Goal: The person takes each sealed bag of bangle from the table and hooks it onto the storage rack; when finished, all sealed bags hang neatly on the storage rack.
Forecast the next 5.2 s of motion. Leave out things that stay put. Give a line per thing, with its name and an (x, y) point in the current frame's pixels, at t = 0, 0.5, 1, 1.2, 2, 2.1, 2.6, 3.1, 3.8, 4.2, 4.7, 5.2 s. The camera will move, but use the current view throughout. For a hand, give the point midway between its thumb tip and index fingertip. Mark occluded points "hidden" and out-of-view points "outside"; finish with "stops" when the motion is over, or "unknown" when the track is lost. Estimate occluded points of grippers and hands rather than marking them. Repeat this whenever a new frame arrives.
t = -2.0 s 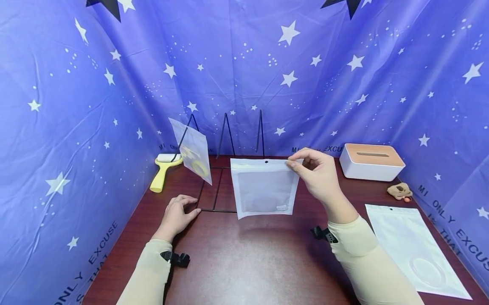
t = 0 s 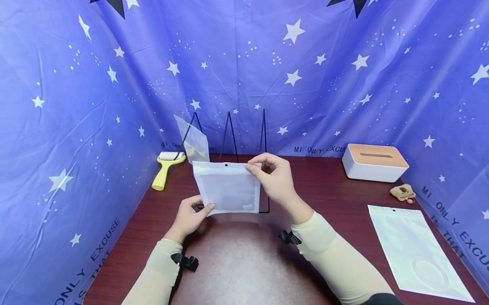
clear-front sealed bangle bag: (228, 188) (224, 189) (220, 184) (220, 184) (220, 180) (220, 179) (221, 176) (222, 173) (223, 165) (224, 160) (225, 155) (225, 151)
left hand: (216, 205) (212, 203) (209, 202) (209, 202) (208, 199) (208, 198) (204, 191) (203, 188) (202, 179) (204, 176) (205, 172) (205, 168)
right hand: (252, 165) (250, 168) (246, 164) (246, 163) (246, 159) (246, 159) (246, 157) (247, 153) (250, 147) (251, 142) (251, 136) (250, 131)

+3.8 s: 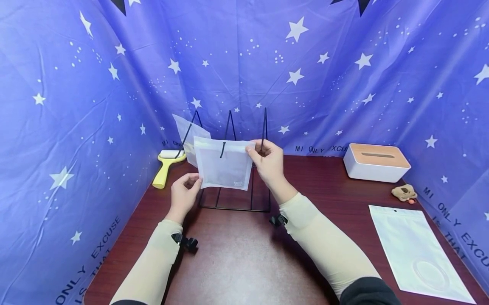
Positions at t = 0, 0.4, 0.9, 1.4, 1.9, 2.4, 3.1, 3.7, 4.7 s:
clear-front sealed bangle bag: (224, 164) (225, 159) (226, 154) stops
left hand: (203, 178) (205, 175) (206, 171) (206, 167) (207, 166) (207, 166) (207, 166) (205, 166) (200, 175)
right hand: (251, 146) (252, 141) (252, 135) (252, 130) (253, 128) (253, 129) (254, 130) (259, 131) (284, 153)

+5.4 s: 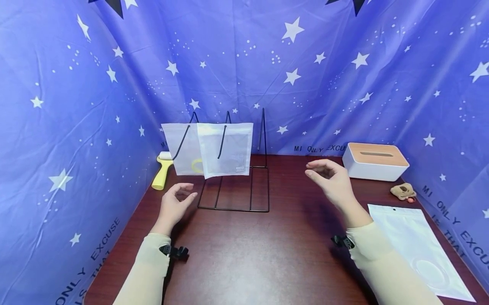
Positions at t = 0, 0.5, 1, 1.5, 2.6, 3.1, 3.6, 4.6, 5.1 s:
white sealed bag with pale bangle: (416, 247) (416, 247) (416, 247) (416, 247) (416, 247) (416, 247) (414, 250) (406, 252) (401, 253)
left hand: (197, 190) (199, 197) (201, 199) (202, 202) stops
right hand: (313, 168) (339, 176) (365, 180) (387, 186) (405, 204) (411, 211) (414, 215) (395, 223) (400, 212)

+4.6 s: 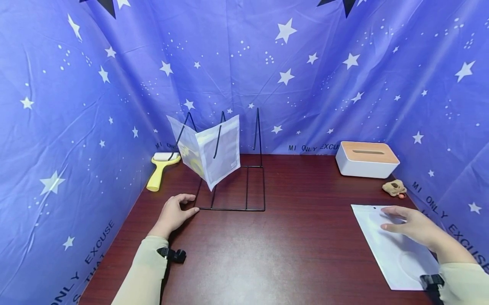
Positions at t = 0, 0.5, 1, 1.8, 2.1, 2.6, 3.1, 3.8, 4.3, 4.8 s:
white sealed bag with pale bangle: (397, 246) (393, 247) (393, 247) (390, 249) (390, 249) (390, 250) (388, 250) (376, 238) (367, 230) (356, 223)
right hand: (387, 219) (391, 208) (390, 204) (385, 209) (385, 210) (386, 211) (388, 208) (391, 199) (389, 194) (383, 187)

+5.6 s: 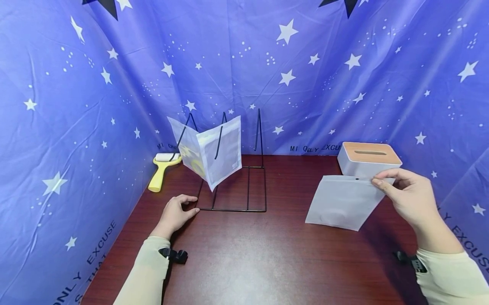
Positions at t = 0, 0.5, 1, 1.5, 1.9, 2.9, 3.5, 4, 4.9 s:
white sealed bag with pale bangle: (346, 202) (336, 199) (321, 194) (308, 191) (299, 186) (285, 179) (277, 178) (264, 178) (254, 184)
left hand: (200, 206) (200, 206) (200, 206) (200, 205) (200, 205) (200, 203) (211, 197) (232, 198) (240, 200)
right hand: (380, 179) (370, 174) (352, 168) (338, 164) (328, 160) (310, 152) (301, 150) (288, 150) (279, 156)

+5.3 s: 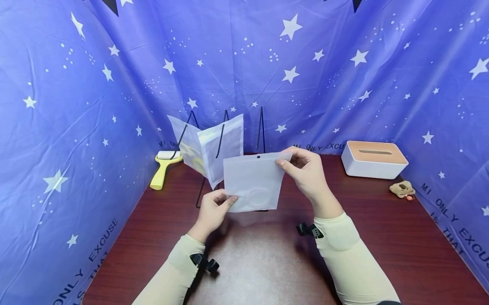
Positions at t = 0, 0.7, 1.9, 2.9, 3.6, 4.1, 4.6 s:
white sealed bag with pale bangle: (254, 182) (253, 177) (254, 166) (256, 153) (256, 147) stops
left hand: (240, 199) (240, 195) (234, 178) (235, 165) (237, 159) stops
right hand: (282, 160) (282, 155) (280, 143) (281, 131) (280, 124) stops

